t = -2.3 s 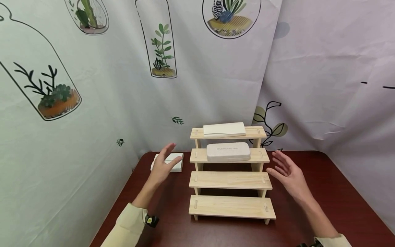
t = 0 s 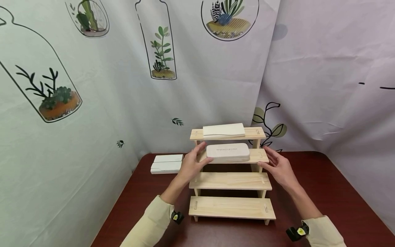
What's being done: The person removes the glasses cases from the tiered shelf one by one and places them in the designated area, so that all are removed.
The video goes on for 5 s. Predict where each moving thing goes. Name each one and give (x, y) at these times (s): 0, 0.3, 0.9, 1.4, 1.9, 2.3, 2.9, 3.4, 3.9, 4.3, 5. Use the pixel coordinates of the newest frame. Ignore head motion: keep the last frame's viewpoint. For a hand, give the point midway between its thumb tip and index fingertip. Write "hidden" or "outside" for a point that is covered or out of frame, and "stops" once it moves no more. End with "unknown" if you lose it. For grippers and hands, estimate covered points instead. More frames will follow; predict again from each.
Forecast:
rounded beige glasses case with lettering: (228, 152) (228, 152) (228, 152) (228, 152) (228, 152) (227, 153) (227, 153) (221, 154) (213, 154) (207, 155) (190, 157)
left hand: (206, 151) (208, 152) (208, 152) (208, 153) (208, 153) (208, 153) (208, 153) (202, 153) (193, 155) (185, 156) (168, 159)

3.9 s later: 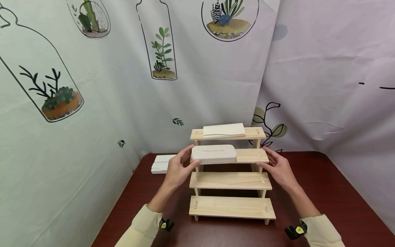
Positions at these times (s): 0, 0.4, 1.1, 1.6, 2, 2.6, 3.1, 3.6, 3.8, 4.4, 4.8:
rounded beige glasses case with lettering: (214, 154) (207, 155) (190, 157) (180, 158) (172, 159) (163, 163) (163, 169) (163, 172) (163, 174) stops
left hand: (194, 154) (186, 156) (169, 159) (158, 161) (151, 162) (142, 167) (142, 171) (143, 175) (143, 176) stops

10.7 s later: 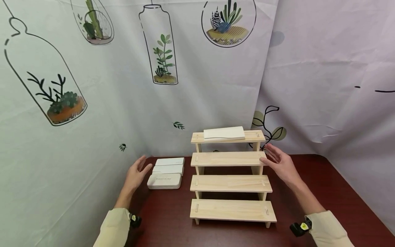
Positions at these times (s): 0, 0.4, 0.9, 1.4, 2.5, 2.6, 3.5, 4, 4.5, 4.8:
left hand: (144, 161) (154, 152) (170, 141) (185, 136) (202, 134) stops
right hand: (264, 152) (265, 146) (263, 140) (260, 138) (258, 136) stops

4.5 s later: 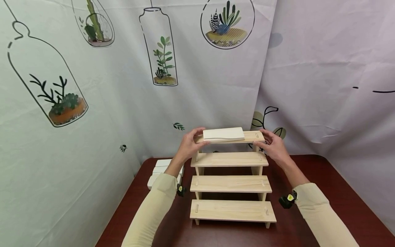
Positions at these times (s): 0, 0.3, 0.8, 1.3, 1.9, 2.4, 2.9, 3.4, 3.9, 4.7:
cream glasses case with flap: (223, 134) (222, 133) (219, 134) (215, 138) (208, 143) (201, 147) (194, 152) (184, 160) (177, 166) (169, 174)
left hand: (205, 136) (203, 136) (200, 136) (196, 141) (189, 146) (182, 150) (174, 155) (164, 165) (156, 172) (148, 180)

